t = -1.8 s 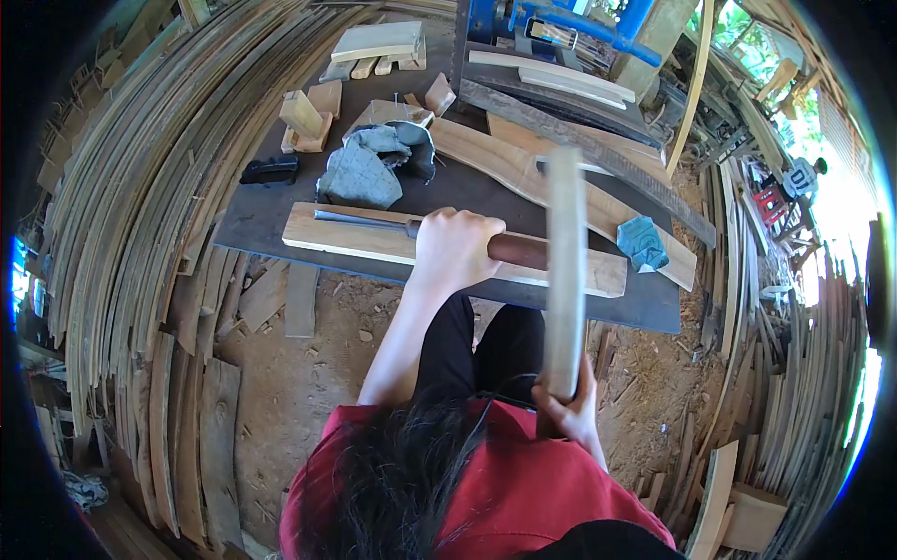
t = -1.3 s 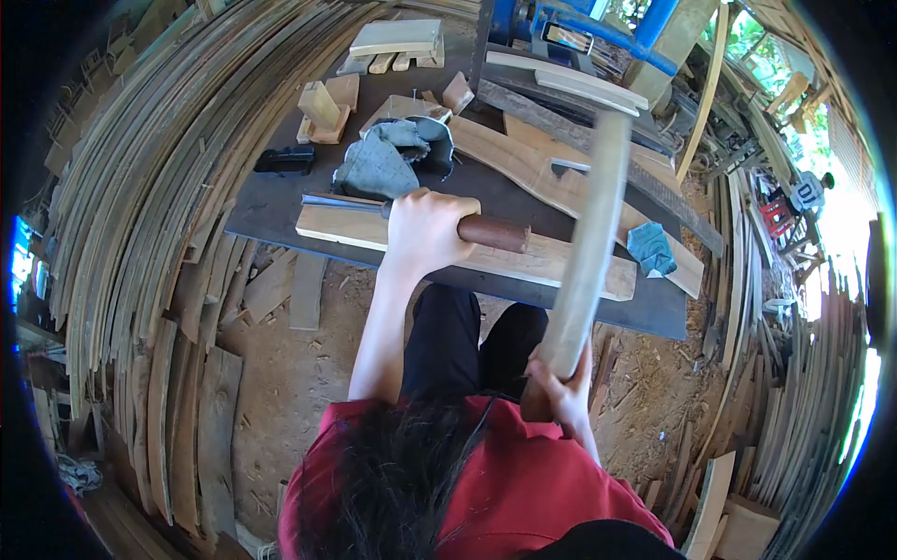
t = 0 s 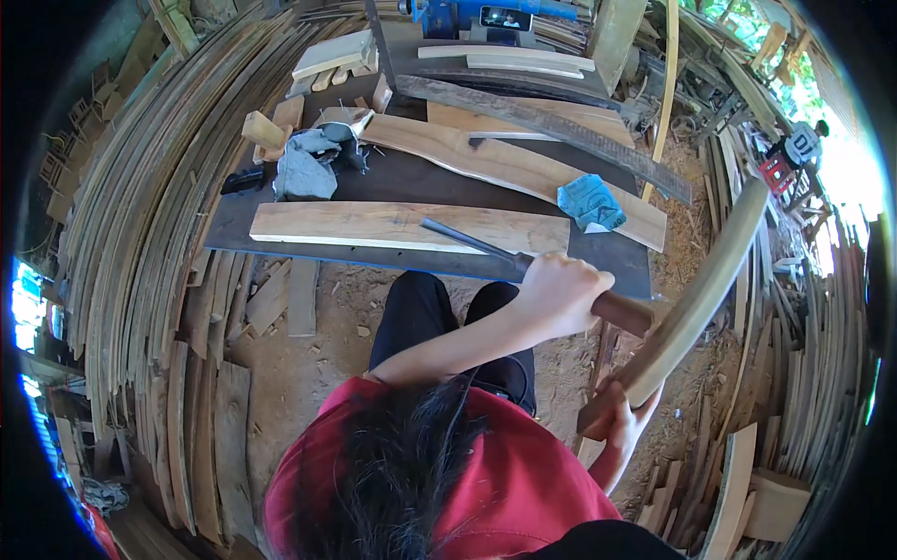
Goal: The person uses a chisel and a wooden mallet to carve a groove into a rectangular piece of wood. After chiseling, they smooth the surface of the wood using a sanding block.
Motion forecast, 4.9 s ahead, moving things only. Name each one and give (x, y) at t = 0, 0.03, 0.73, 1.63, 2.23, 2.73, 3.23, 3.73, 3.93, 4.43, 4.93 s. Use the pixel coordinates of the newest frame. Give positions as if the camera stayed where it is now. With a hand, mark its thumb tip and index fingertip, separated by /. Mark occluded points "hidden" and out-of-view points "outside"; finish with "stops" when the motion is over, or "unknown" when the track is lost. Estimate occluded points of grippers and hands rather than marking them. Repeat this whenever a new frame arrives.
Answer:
chisel with brown wooden handle: (535, 270) (535, 269) (493, 253) (413, 227) (354, 212) (304, 203) (524, 274) (559, 284) (558, 280) (532, 269) (484, 254)
long curved wooden stick mallet: (692, 314) (697, 313) (648, 303) (552, 266) (551, 259) (530, 261) (689, 303) (707, 339) (713, 354) (662, 321) (615, 310)
left hand: (588, 310)/(594, 297) (584, 307)/(589, 293) (548, 283)/(554, 264) (467, 245)/(470, 230) (400, 216)/(399, 206) (339, 190)/(325, 189) (580, 319)/(587, 305) (609, 324)/(613, 310) (607, 320)/(611, 307) (582, 302)/(586, 288) (543, 277)/(545, 258)
right hand: (619, 383)/(652, 358) (619, 383)/(652, 358) (582, 379)/(611, 350) (513, 365)/(542, 333) (507, 350)/(536, 318) (493, 347)/(519, 321) (619, 365)/(670, 346) (635, 387)/(679, 375) (632, 393)/(667, 377) (595, 395)/(625, 369) (555, 398)/(588, 363)

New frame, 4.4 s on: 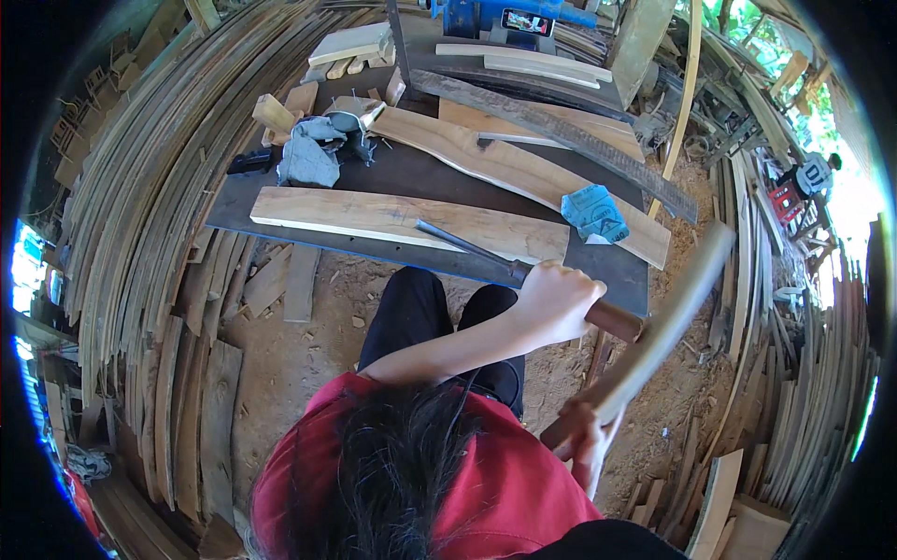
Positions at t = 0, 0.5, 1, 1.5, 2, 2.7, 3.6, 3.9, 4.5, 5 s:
chisel with brown wooden handle: (530, 276) (483, 257) (434, 234) (390, 219) (357, 204) (311, 194) (570, 307) (555, 287) (545, 294) (558, 315)
long curved wooden stick mallet: (656, 339) (610, 324) (595, 303) (600, 287) (570, 261) (462, 253) (705, 367) (704, 369) (666, 347) (700, 353)
left hand: (577, 313)/(583, 299) (539, 284)/(543, 265) (488, 264)/(490, 250) (442, 235)/(441, 226) (403, 213)/(401, 202) (351, 187)/(342, 183) (614, 356)/(623, 340) (604, 327)/(611, 307) (597, 335)/(607, 311) (605, 358)/(618, 339)
right hand: (582, 408)/(615, 384) (541, 407)/(578, 374) (524, 397)/(559, 362) (523, 373)/(556, 343) (500, 349)/(527, 319) (444, 354)/(463, 314) (644, 399)/(671, 388) (636, 402)/(664, 392) (596, 412)/(626, 386) (616, 407)/(648, 385)

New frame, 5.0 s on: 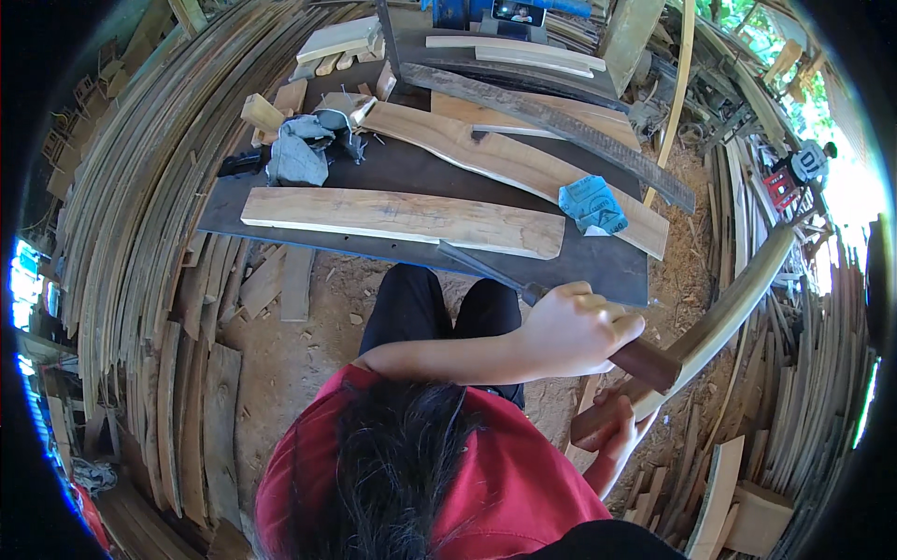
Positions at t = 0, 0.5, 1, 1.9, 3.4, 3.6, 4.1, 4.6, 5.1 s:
chisel with brown wooden handle: (558, 309) (559, 301) (553, 290) (543, 283) (447, 227) (434, 224) (387, 213) (359, 212) (342, 209)
long curved wooden stick mallet: (701, 343) (706, 346) (718, 365) (717, 350) (656, 299) (574, 281) (555, 275) (556, 259) (553, 240)
left hand: (606, 351)/(619, 332) (605, 339)/(621, 322) (605, 326)/(615, 312) (592, 319)/(602, 306) (506, 246)/(512, 224) (489, 246)/(494, 226) (440, 226)/(440, 213) (411, 227)/(411, 213) (388, 222)/(393, 206)
right hand: (618, 399)/(649, 375) (625, 400)/(652, 377) (640, 406)/(673, 385) (636, 397)/(665, 377) (562, 380)/(596, 349) (518, 384)/(552, 344) (504, 375)/(539, 338) (494, 356)/(524, 325) (475, 343)/(506, 316)

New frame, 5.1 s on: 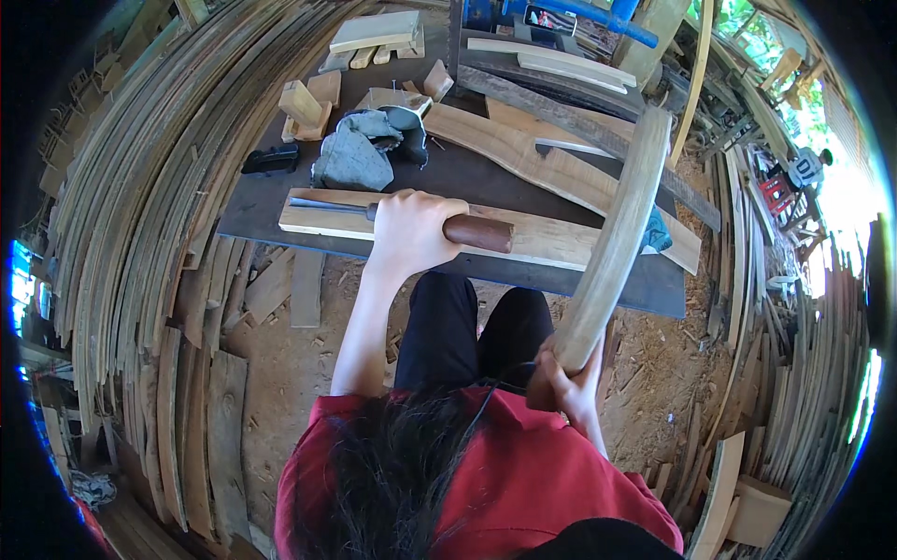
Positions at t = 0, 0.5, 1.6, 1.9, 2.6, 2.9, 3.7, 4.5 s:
chisel with brown wooden handle: (401, 218) (374, 210) (570, 243) (534, 230) (475, 208) (471, 211) (547, 272) (465, 229)
long curved wooden stick mallet: (612, 258) (507, 253) (674, 313) (709, 326) (606, 277) (630, 272) (720, 330) (601, 290)
left hand: (451, 234)/(459, 218) (411, 218)/(416, 203) (619, 270)/(620, 260) (586, 256)/(588, 244) (524, 226)/(521, 219) (523, 220)/(519, 217) (589, 314)/(602, 298) (517, 256)/(523, 241)
right hand: (539, 357)/(565, 329) (493, 363)/(512, 324) (615, 392)/(653, 359) (635, 372)/(663, 352) (566, 369)/(592, 344) (568, 360)/(599, 331) (650, 375)/(686, 357) (562, 386)/(584, 350)

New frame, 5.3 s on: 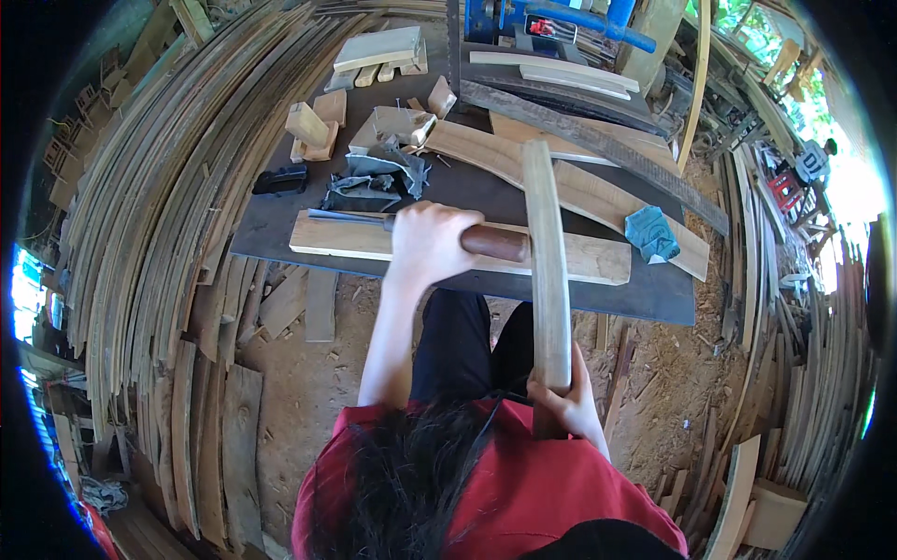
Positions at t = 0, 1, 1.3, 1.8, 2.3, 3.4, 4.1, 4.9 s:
chisel with brown wooden handle: (418, 228) (539, 285) (568, 278) (532, 264) (491, 246) (410, 232) (358, 232) (608, 289)
long curved wooden stick mallet: (551, 286) (669, 292) (728, 335) (660, 308) (621, 301) (614, 278) (524, 280) (737, 342)
left hand: (466, 243)/(474, 231) (580, 322)/(592, 307) (621, 312)/(628, 295) (582, 291)/(587, 270) (549, 264)/(548, 247) (466, 235)/(460, 227) (402, 226)/(398, 210) (650, 327)/(658, 309)
right hand: (530, 384)/(550, 351) (616, 372)/(645, 336) (665, 384)/(695, 365) (610, 390)/(632, 357) (584, 392)/(605, 353) (564, 371)/(588, 330) (518, 386)/(530, 348) (666, 400)/(692, 377)

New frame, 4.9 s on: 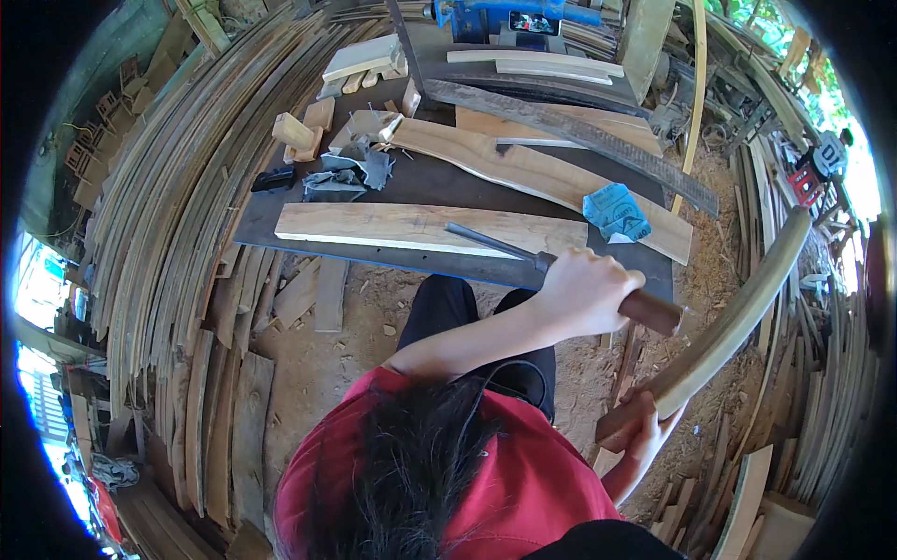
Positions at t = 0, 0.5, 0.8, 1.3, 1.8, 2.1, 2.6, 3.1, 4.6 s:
chisel with brown wooden handle: (563, 270) (518, 250) (464, 231) (425, 224) (387, 218) (361, 215) (337, 214) (570, 348) (460, 232)
long curved wooden stick mallet: (725, 333) (689, 325) (672, 306) (638, 293) (554, 268) (551, 262) (558, 263) (716, 328) (600, 289)
left hand: (613, 312)/(621, 292) (575, 277)/(578, 263) (525, 246)/(527, 230) (481, 235)/(481, 220) (440, 222)/(436, 211) (411, 219)/(406, 208) (373, 206)/(363, 194) (597, 404)/(623, 381) (518, 253)/(524, 236)
right hand: (639, 395)/(675, 372) (610, 389)/(642, 367) (601, 382)/(635, 352) (564, 362)/(587, 336) (500, 360)/(528, 325) (505, 350)/(527, 319) (518, 352)/(543, 313) (636, 389)/(673, 378) (554, 381)/(589, 345)

